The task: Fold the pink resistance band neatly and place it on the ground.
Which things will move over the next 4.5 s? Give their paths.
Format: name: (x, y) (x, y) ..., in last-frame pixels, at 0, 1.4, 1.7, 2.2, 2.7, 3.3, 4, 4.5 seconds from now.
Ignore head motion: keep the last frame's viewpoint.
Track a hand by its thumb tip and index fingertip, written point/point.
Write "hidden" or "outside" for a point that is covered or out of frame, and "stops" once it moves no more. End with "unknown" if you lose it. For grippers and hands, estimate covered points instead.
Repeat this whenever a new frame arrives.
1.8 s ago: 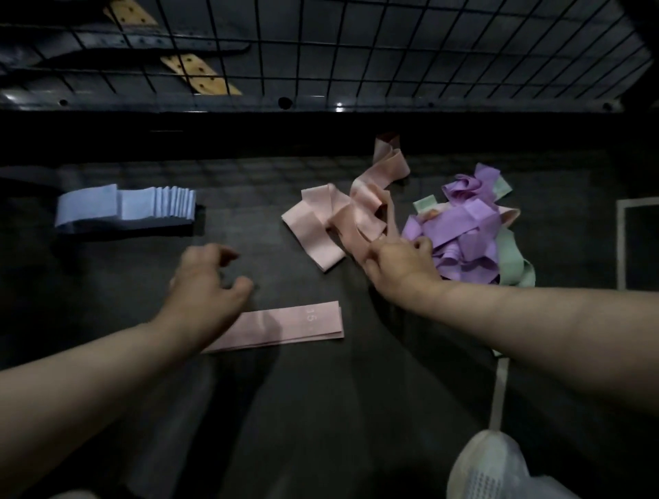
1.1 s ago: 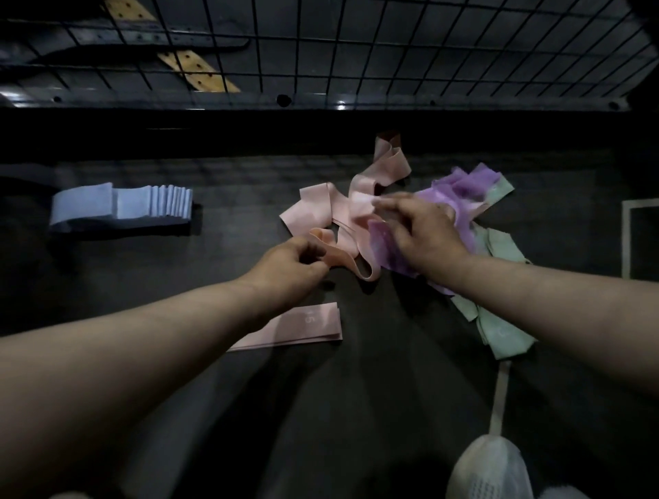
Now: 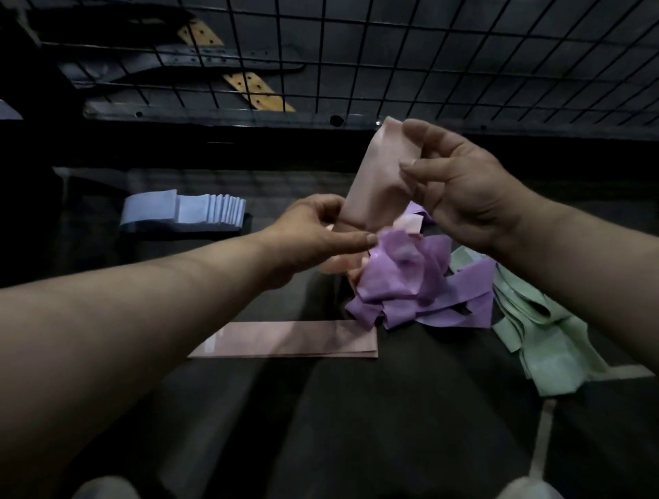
pink resistance band: (379, 185) (310, 271) (305, 262) (308, 265) (318, 226) (318, 230) (325, 254) (307, 278)
left hand: (372, 240)/(366, 218) (313, 265)/(325, 243) (297, 269)/(315, 256) (284, 292)/(297, 299) (277, 275)/(287, 260) (251, 242)/(250, 242) (256, 267)/(257, 265) (283, 262)/(301, 241)
right hand: (402, 169)/(401, 128) (325, 269)/(308, 270) (335, 201)/(311, 213) (346, 207)/(335, 199) (347, 187)/(343, 171) (375, 202)/(367, 194) (392, 237)/(380, 223) (296, 286)/(296, 279)

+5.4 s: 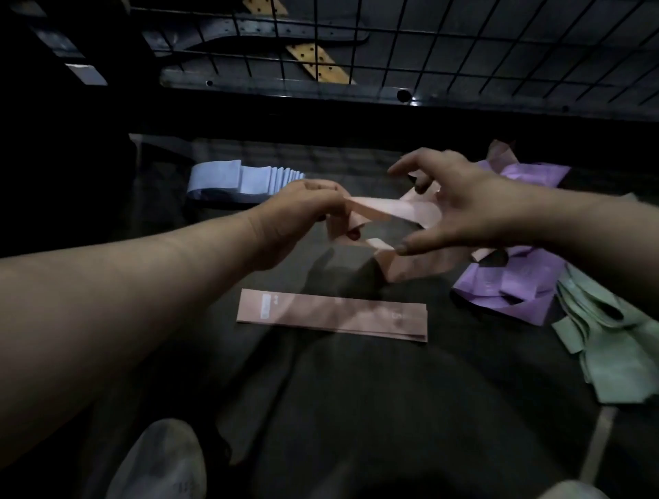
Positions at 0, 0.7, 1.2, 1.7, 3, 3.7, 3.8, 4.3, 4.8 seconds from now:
pink resistance band: (396, 228) (359, 227) (378, 217) (395, 209) (372, 252) (411, 175) (413, 185) (390, 205) (399, 219)
left hand: (350, 209)/(353, 221) (338, 224)/(359, 199) (327, 255)/(364, 235) (320, 243)/(319, 208) (350, 232)/(372, 212) (364, 276)/(374, 255) (351, 276)/(357, 262) (313, 258)/(310, 254) (296, 253)/(295, 232)
right hand: (399, 249)/(389, 177) (405, 183)/(398, 190) unknown

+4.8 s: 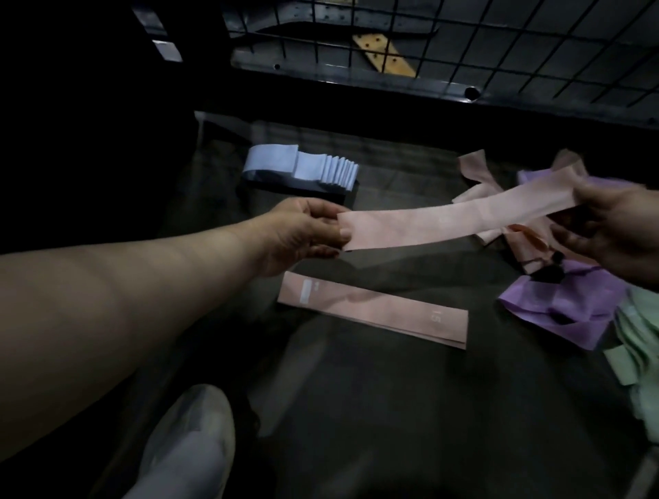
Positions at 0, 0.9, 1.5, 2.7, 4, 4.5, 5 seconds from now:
pink resistance band: (458, 219) (464, 209) (475, 216) (439, 233) (540, 134) (484, 189) (461, 218)
left hand: (350, 241)/(351, 221) (457, 202)/(470, 211) (414, 222)/(462, 203) (420, 227)/(451, 205) (419, 259)/(425, 205) (402, 267)/(405, 238) (350, 231)/(356, 200)
right hand: (572, 184)/(558, 184) (472, 206)/(461, 204) (471, 239)/(456, 212) (459, 209)/(459, 210) (583, 81)/(555, 69) (618, 82)/(589, 102) (577, 175)/(563, 181)

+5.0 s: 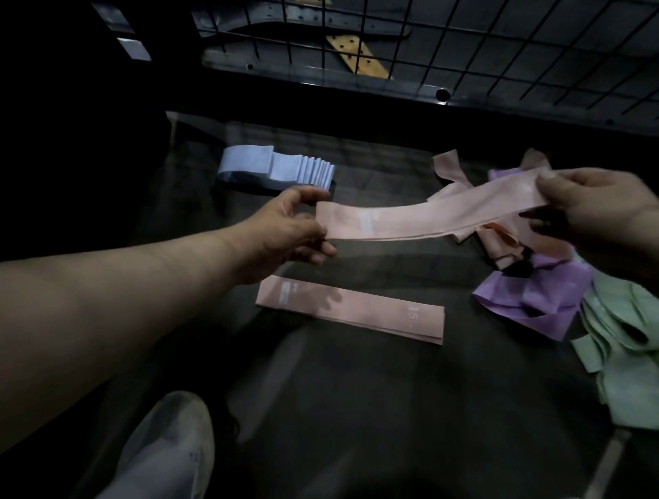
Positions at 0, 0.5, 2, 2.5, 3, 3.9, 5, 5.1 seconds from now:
pink resistance band: (432, 217) (399, 233) (351, 316) (350, 311) (358, 316) (355, 310) (401, 303) (401, 303)
pink resistance band: hidden hidden (519, 230) (519, 230) (519, 230) (519, 230) (453, 203) (441, 208)
left hand: (325, 232)/(330, 201) (309, 219)/(300, 219) (271, 297)/(265, 279) (276, 286)/(275, 262) (287, 308)/(294, 274) (274, 290)/(261, 295) (456, 230)/(462, 207) (446, 227)/(449, 215)
right hand: (539, 174)/(527, 180) (492, 219)/(496, 218) (429, 328)/(437, 312) (421, 343)/(426, 302) (422, 350)/(421, 301) (432, 325)/(449, 320) (458, 212)/(466, 202) (453, 217)/(462, 211)

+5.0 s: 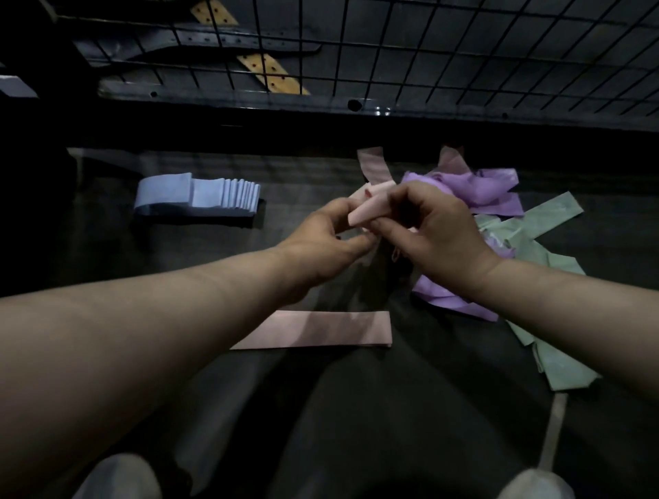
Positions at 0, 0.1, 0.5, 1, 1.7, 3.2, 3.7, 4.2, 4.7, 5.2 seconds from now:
pink resistance band: hidden hidden hidden hidden (305, 276) (327, 237) (353, 241) (301, 220) (320, 250) (304, 250)
pink resistance band: (373, 209) (361, 215) (373, 214) (369, 200) (391, 196) (435, 212) (393, 244) (384, 263) (379, 263) (370, 264)
left hand: (374, 237)/(377, 214) (365, 235)/(366, 222) (374, 237)/(379, 229) (365, 232)/(369, 215) (325, 244)/(329, 239) (316, 223)/(319, 217) (365, 228)/(368, 220) (287, 201)/(303, 191) (309, 220)/(315, 212) (282, 246)/(317, 217)
right hand: (371, 220)/(375, 210) (366, 226)/(372, 219) (380, 199)/(392, 195) (376, 156)/(382, 148) (453, 145)/(439, 150) (487, 189)/(487, 188) (371, 266)/(356, 232) (394, 243)/(384, 218) (367, 255)/(331, 247) (355, 217)/(347, 237)

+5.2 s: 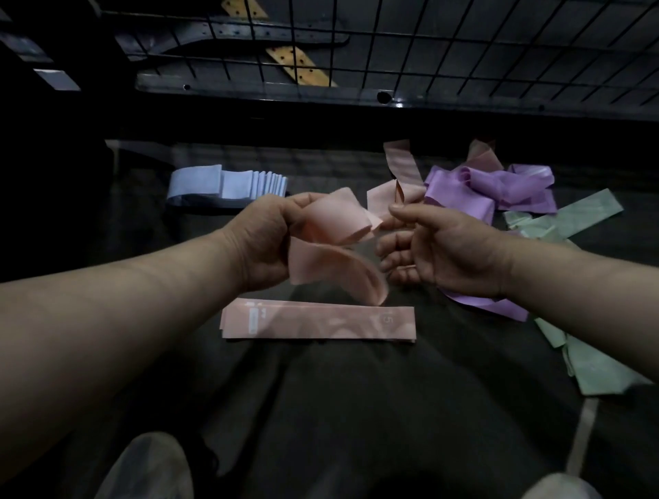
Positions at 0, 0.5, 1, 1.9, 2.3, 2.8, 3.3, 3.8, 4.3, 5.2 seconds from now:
pink resistance band: (335, 242) (333, 234) (360, 236) (387, 164) (405, 200) (351, 236) (369, 197) (376, 219) (350, 273) (326, 193)
left hand: (314, 237)/(347, 209) (322, 234)/(362, 194) (320, 208)/(332, 195) (351, 263)/(364, 248) (303, 257)/(299, 250) (316, 232)/(313, 227) (324, 244)/(366, 217) (301, 262)/(314, 256) (231, 292)/(248, 282) (271, 213)/(284, 172)
right hand: (387, 209)/(378, 230) (366, 241)/(338, 266) (398, 259)/(391, 234) (438, 88)/(448, 29) (494, 146)/(515, 111) (398, 243)/(390, 204) (388, 180)/(375, 178) (432, 179)/(414, 168) (407, 272)/(407, 263) (343, 186)/(330, 178)

